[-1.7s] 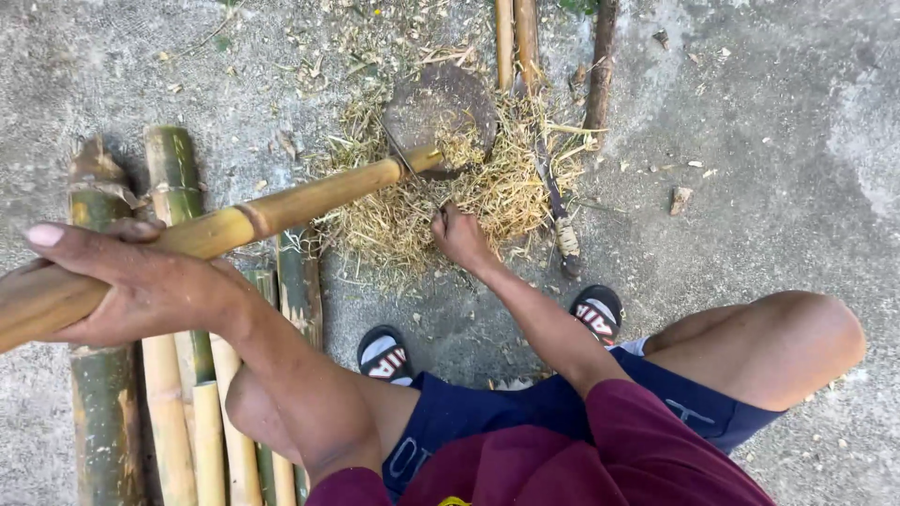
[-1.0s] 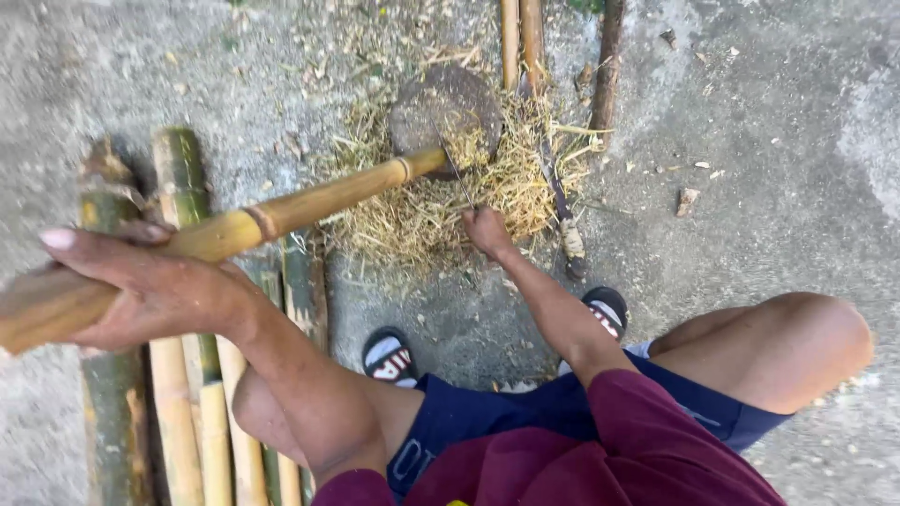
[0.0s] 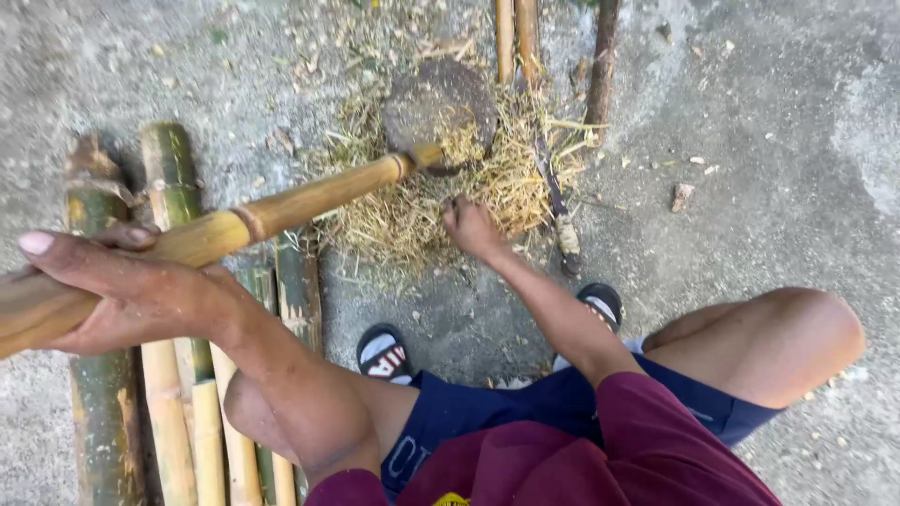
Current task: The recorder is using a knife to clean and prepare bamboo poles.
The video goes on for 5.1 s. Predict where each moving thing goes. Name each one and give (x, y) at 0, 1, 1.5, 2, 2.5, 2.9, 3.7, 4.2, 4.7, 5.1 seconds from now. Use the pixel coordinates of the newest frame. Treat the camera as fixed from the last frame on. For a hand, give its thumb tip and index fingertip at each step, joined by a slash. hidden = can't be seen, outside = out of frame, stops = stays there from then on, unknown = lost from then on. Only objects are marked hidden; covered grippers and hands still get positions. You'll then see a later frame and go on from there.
yellow shaved bamboo pole: (246, 222) (239, 214) (247, 206) (242, 222) (249, 226) (263, 230) (259, 225) (261, 226) (259, 226) (254, 225)
knife with brown wooden handle: (436, 190) (466, 173) (439, 169) (463, 171) (482, 195) (466, 196) (436, 182) (457, 184) stops
left hand: (35, 242)/(20, 257) (21, 228)/(2, 251) (33, 218)/outside (24, 238)/(3, 252) (27, 304)/outside (91, 260)/(22, 247) (69, 260)/(16, 248) (77, 260)/outside (75, 255)/(18, 252) (61, 257)/(27, 254)
right hand: (451, 208)/(453, 215) (468, 192)/(471, 198) (458, 199)/(463, 205) (476, 200)/(479, 219) (488, 229)/(488, 229) (476, 216)/(477, 235) (453, 200)/(446, 218) (465, 192)/(460, 214) (466, 193)/(465, 218) (468, 191)/(458, 212)

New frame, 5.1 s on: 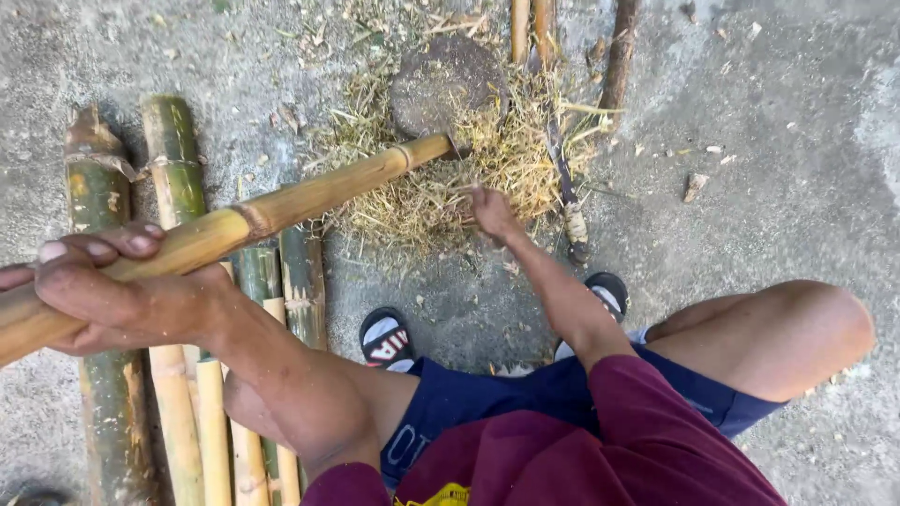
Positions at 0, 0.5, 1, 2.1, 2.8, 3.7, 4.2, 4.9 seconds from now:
knife with brown wooden handle: (464, 166) (465, 172) (463, 164) (430, 170) (423, 169) (433, 173) (425, 176) (423, 168)
left hand: (52, 254)/(19, 250) (67, 255)/(15, 265) (58, 267)/(22, 262) (61, 261)/(10, 253) (64, 252)/(47, 251) (79, 257)/(22, 258) (80, 261)/(21, 261) (51, 259)/(37, 255)
right hand: (474, 179)/(463, 200) (477, 190)/(475, 213) (477, 185)/(469, 196) (446, 188)/(455, 212) (447, 192)/(443, 202) (451, 191)/(450, 211) stops

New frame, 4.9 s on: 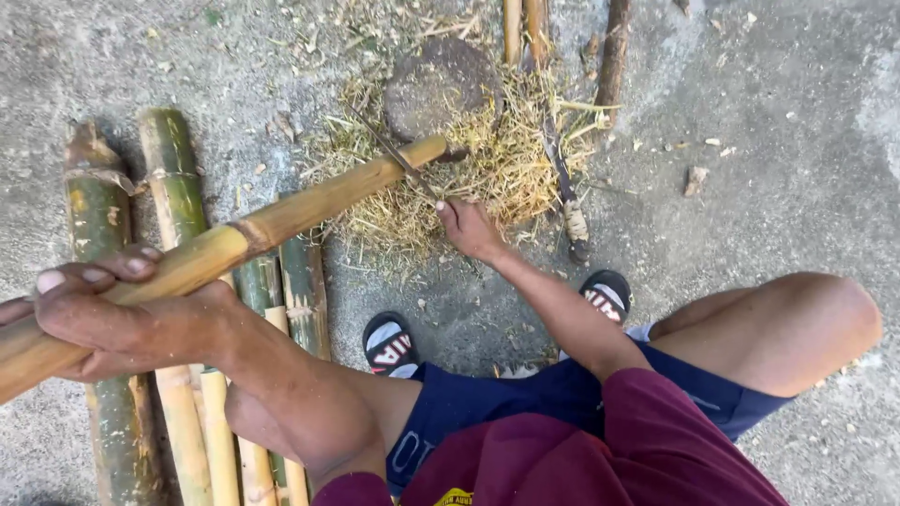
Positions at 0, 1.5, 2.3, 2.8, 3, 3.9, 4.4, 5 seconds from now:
yellow shaved bamboo pole: (250, 235) (244, 243) (330, 387) (449, 372) (457, 352) (427, 332) (430, 329) (433, 326)
knife with brown wooden handle: (416, 177) (462, 165) (520, 184) (541, 156) (532, 164) (524, 108) (455, 162) (485, 50)
left hand: (39, 282)/(24, 279) (70, 278)/(29, 287) (353, 358)/(351, 320) (532, 437)/(527, 382) (487, 375)/(445, 346) (450, 264)/(436, 203) (466, 258)/(442, 209) (468, 255)/(453, 212)
right hand: (440, 204)/(446, 221) (482, 187)/(477, 213) (503, 217)/(499, 217) (501, 250)/(500, 210) (497, 247)/(502, 210) (543, 193)/(536, 159) (504, 193)/(527, 189) (534, 64)/(544, 71)

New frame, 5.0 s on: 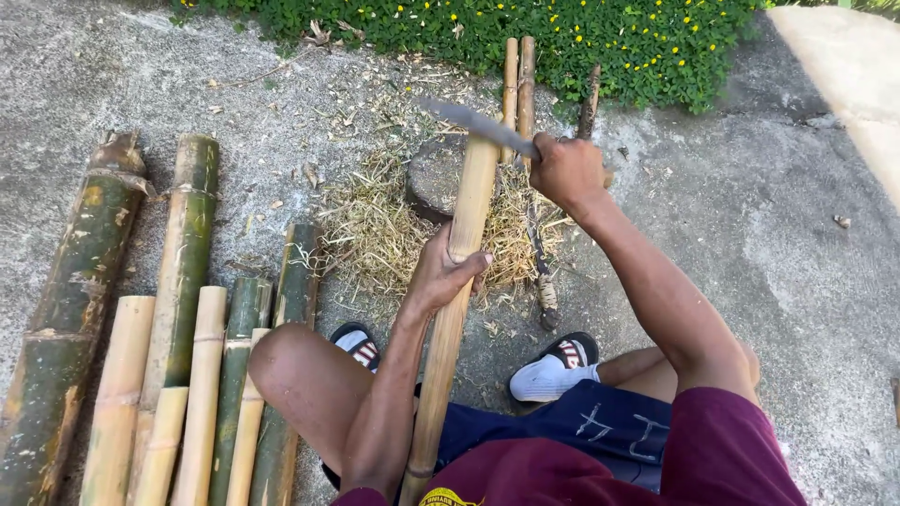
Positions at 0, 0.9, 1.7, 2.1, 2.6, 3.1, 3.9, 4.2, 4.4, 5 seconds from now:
knife with brown wooden handle: (506, 138) (484, 205) (474, 218) (516, 152) (519, 135) (483, 202) (498, 166) (499, 159) (499, 173) (474, 199)
left hand: (488, 256)/(476, 231) (492, 261)/(480, 236) (493, 266)/(484, 236) (495, 262)/(483, 240) (491, 264)/(479, 240) (483, 260)/(468, 230) (482, 262)/(460, 236) (480, 265)/(460, 239) (478, 263)/(454, 236) (471, 263)/(446, 241)
right hand: (535, 150)/(541, 154) (523, 210)/(527, 210) (514, 211)/(523, 216) (547, 184)/(550, 189) (548, 164)/(549, 169) (519, 194)/(526, 198) (538, 179)/(541, 189) (534, 174)/(537, 183) (531, 189)/(532, 196) (512, 203)/(512, 211)

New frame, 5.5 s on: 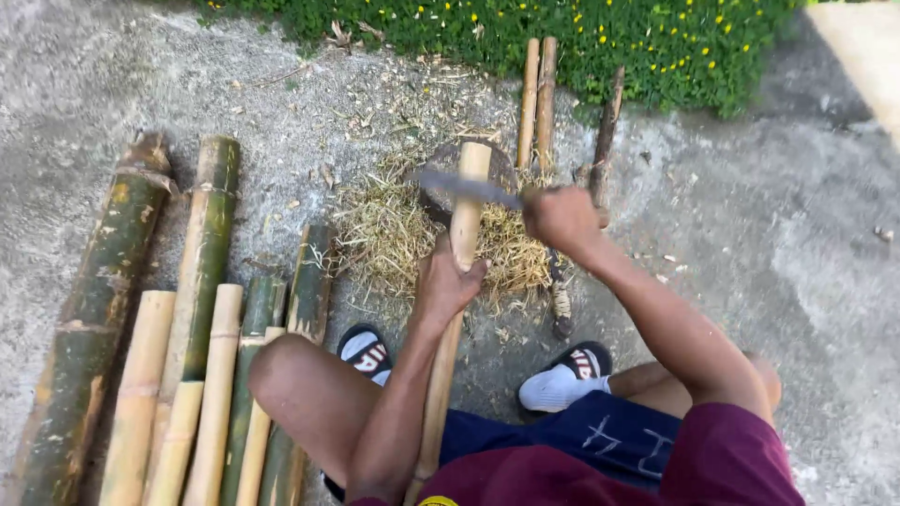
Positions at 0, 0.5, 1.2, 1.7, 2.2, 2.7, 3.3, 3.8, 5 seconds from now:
yellow shaved bamboo pole: (447, 335) (407, 327) (240, 337) (224, 443) (248, 353) stops
knife with brown wooden handle: (492, 194) (584, 155) (548, 271) (549, 284) (527, 271) (476, 222) (484, 248) stops
machete with cord-wrapped handle: (557, 270) (557, 270) (557, 270) (557, 270) (557, 270) (557, 270) (549, 260) (576, 261) (577, 277)
left hand: (484, 267)/(456, 239) (431, 253)/(391, 222) (250, 366)/(230, 357) (255, 412)/(224, 399) (178, 363)/(145, 362) (471, 326)/(480, 286) (448, 318)/(453, 279) (450, 314)/(457, 279) (451, 322)/(455, 286)
right hand: (532, 200)/(529, 205) (568, 189)/(576, 182) (558, 305)/(556, 292) (550, 310)/(554, 297) (534, 305)/(541, 286) (480, 256)/(490, 225) (543, 283)/(554, 275) (551, 278)/(578, 261) (541, 225)/(550, 223)

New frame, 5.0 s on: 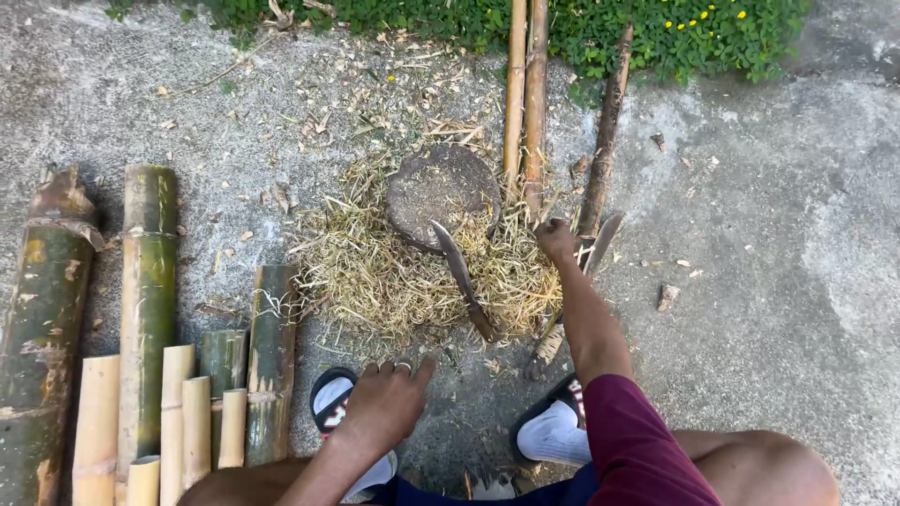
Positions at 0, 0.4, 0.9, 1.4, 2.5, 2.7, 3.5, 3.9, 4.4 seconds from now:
brown weathered bamboo pole: (536, 101) (530, 109) (553, 99) (615, 94) (608, 117) (605, 123) hidden hidden (332, 177)
left hand: (422, 410)/(427, 360) (414, 407)/(423, 360) (423, 411)/(427, 362) (423, 405)/(425, 356) (421, 395)/(424, 351) (419, 399)/(420, 354) (406, 332)/(400, 289) (420, 218)/(350, 142) (380, 198)/(303, 135)
right hand: (540, 227)/(551, 222) (531, 232)/(542, 219) (568, 191)/(579, 190) (747, 6)/(743, 24) (708, 28)/outside (694, 51)/(739, 5) unknown

